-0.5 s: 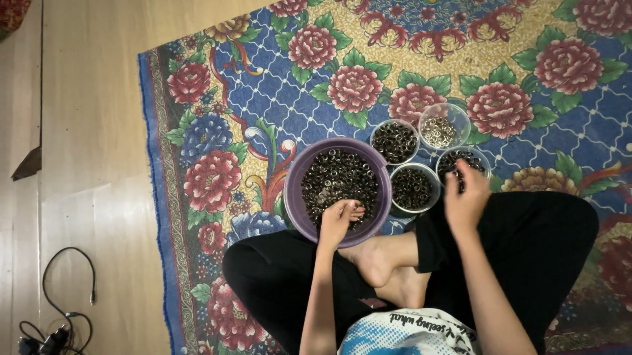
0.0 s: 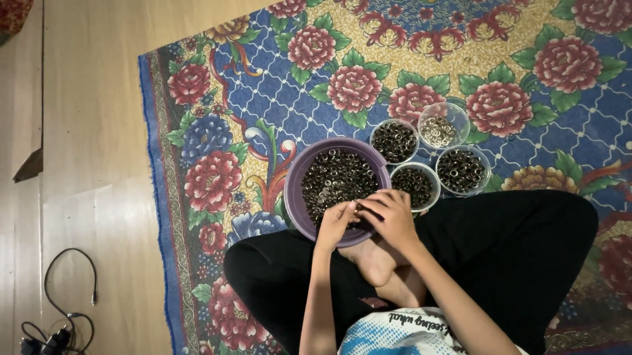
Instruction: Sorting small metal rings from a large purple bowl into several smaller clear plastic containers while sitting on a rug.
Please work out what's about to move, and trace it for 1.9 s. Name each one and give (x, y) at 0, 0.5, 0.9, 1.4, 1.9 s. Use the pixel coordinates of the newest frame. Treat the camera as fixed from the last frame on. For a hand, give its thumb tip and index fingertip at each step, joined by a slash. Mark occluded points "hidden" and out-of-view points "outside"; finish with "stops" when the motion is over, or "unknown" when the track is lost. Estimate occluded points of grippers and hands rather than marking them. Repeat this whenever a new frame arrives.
small dark metal ring: (357, 207) (357, 205) (367, 204) (460, 165) hidden
left hand: (353, 203)/(361, 204) (356, 206)/(359, 208) (362, 211)/(362, 203) (357, 215)/(356, 199) (356, 212)/(353, 193)
right hand: (360, 211)/(359, 202) (360, 211)/(359, 201) (372, 205)/(374, 203) (457, 169)/(467, 160) (370, 207)/(369, 201)

